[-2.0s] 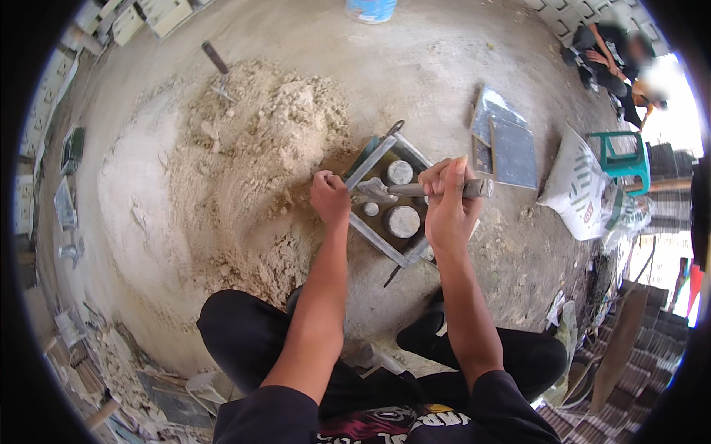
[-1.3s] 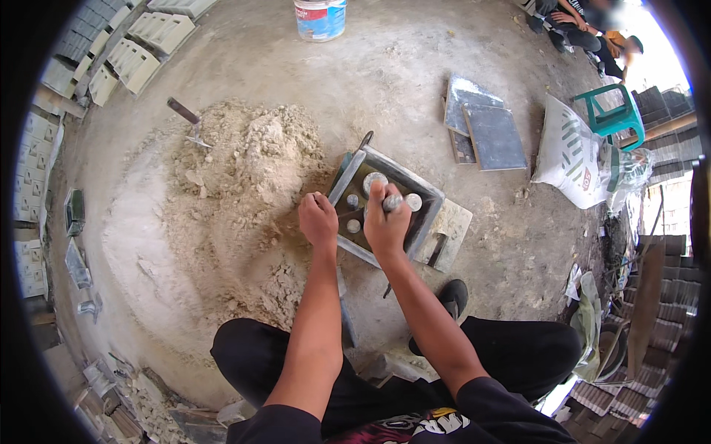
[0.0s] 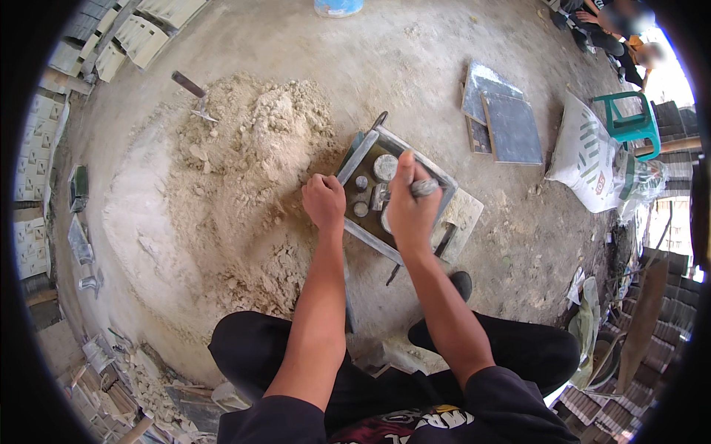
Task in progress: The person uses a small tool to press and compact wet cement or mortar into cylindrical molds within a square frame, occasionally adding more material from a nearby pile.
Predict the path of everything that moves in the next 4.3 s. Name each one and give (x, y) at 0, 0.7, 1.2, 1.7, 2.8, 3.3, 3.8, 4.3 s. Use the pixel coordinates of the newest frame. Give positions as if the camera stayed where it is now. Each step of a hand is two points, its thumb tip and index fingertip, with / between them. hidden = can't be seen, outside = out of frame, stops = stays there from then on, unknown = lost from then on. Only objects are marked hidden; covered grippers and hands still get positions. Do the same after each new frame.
metal tamping tool: (402, 193) (399, 204) (410, 234) (393, 235) (349, 203) (344, 178) (344, 163) (348, 168)
left hand: (326, 179)/(325, 184) (326, 178)/(326, 185) (327, 177)/(327, 184) (327, 177)/(328, 182) (311, 183)/(321, 187) stops
right hand: (394, 157)/(391, 187) (397, 173)/(395, 203) (417, 205)/(412, 237) (384, 224)/(390, 243) (329, 192)/(345, 213) (322, 162)/(336, 193) (320, 152)/(340, 180) (319, 153)/(339, 183)

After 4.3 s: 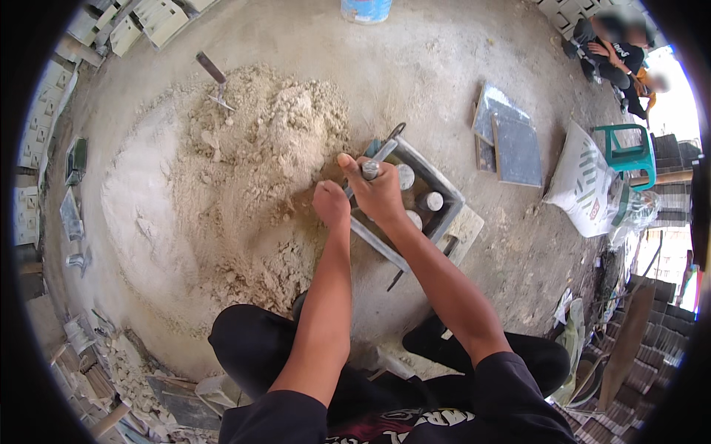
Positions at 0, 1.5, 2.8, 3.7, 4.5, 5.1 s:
metal tamping tool: (370, 172) (382, 214) (428, 256) (422, 258) (414, 232) (423, 269)
left hand: (325, 183)/(332, 188) (317, 186)/(324, 188) (339, 172)/(336, 191) (338, 173)/(336, 192) stops
right hand: (344, 154)/(359, 185) (355, 195)/(371, 217) (410, 258)/(427, 262) (409, 257)/(417, 267) (390, 227)/(402, 243) (399, 264)/(418, 275)

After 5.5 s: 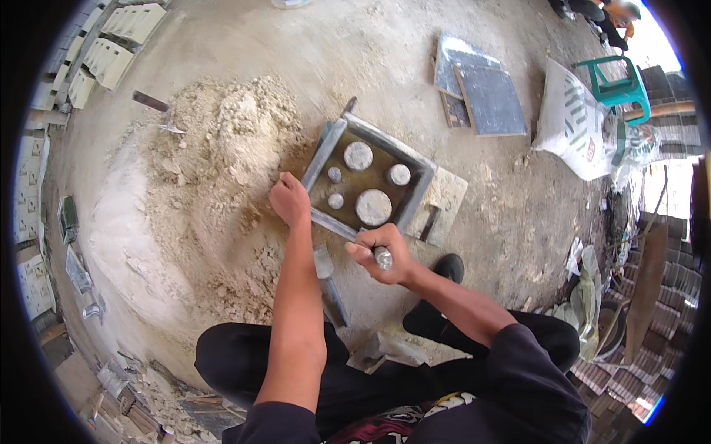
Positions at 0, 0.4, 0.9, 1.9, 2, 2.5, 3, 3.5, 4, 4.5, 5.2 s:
metal tamping tool: (375, 250) (356, 246) (332, 221) (435, 243) (445, 237) (413, 249) (408, 252) (413, 253) (420, 243) (430, 226) (514, 188)
left hand: (284, 173)/(294, 187) (286, 174)/(294, 187) (283, 174)/(299, 184) (285, 171)/(293, 184) (285, 171)/(292, 183) (282, 170)/(291, 182) (282, 171)/(289, 183) (282, 170)/(291, 181) (290, 164)/(296, 176) (326, 162)/(310, 176) (319, 155)/(305, 161)
right hand: (352, 251)/(378, 261) (329, 236)/(350, 249) (294, 203)/(310, 218) (487, 279)/(452, 270) (496, 240)/(458, 250) (415, 223)/(411, 248) (396, 224)/(400, 250) (410, 227)/(406, 252) (426, 216)/(417, 242) (434, 196)/(424, 220) (529, 130)/(510, 164)

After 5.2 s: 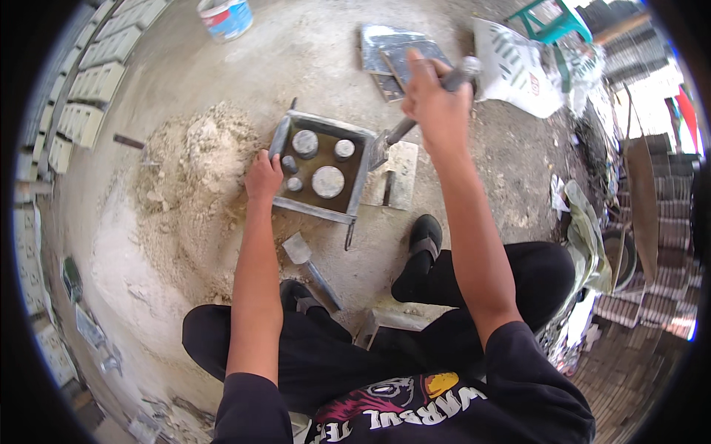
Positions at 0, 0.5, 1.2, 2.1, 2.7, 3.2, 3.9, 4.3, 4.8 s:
metal tamping tool: (420, 109) (374, 187) (371, 187) (368, 182) (391, 157) (349, 150) (363, 126) (357, 119) (358, 128)
left hand: (278, 153)/(268, 162) (274, 157)/(265, 161) (262, 158)/(254, 162) (264, 157)/(258, 160) (271, 167)/(259, 163) stops
right hand: (412, 58)/(408, 91) (355, 175)/(363, 178) (347, 163)/(356, 166) (345, 160)/(358, 168) (387, 104)/(390, 147) (344, 119)/(348, 144) (353, 99)/(357, 126) (352, 96)/(355, 122) (355, 103)/(356, 130)

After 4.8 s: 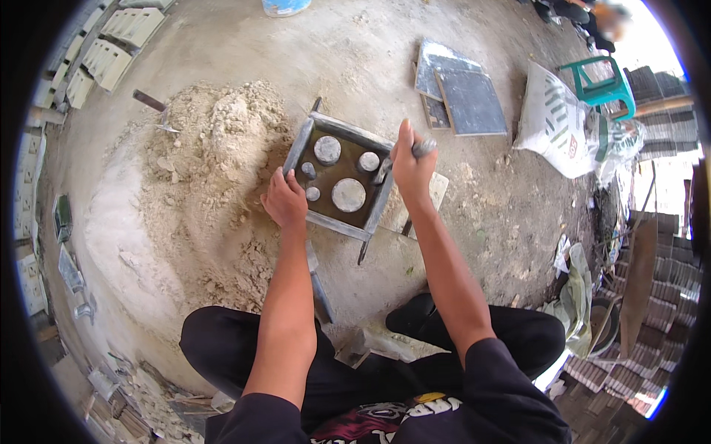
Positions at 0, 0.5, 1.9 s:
metal tamping tool: (402, 159) (409, 144) (428, 152)
right hand: (406, 133)/(399, 160) (404, 119)/(401, 146) (447, 119)/(436, 145)

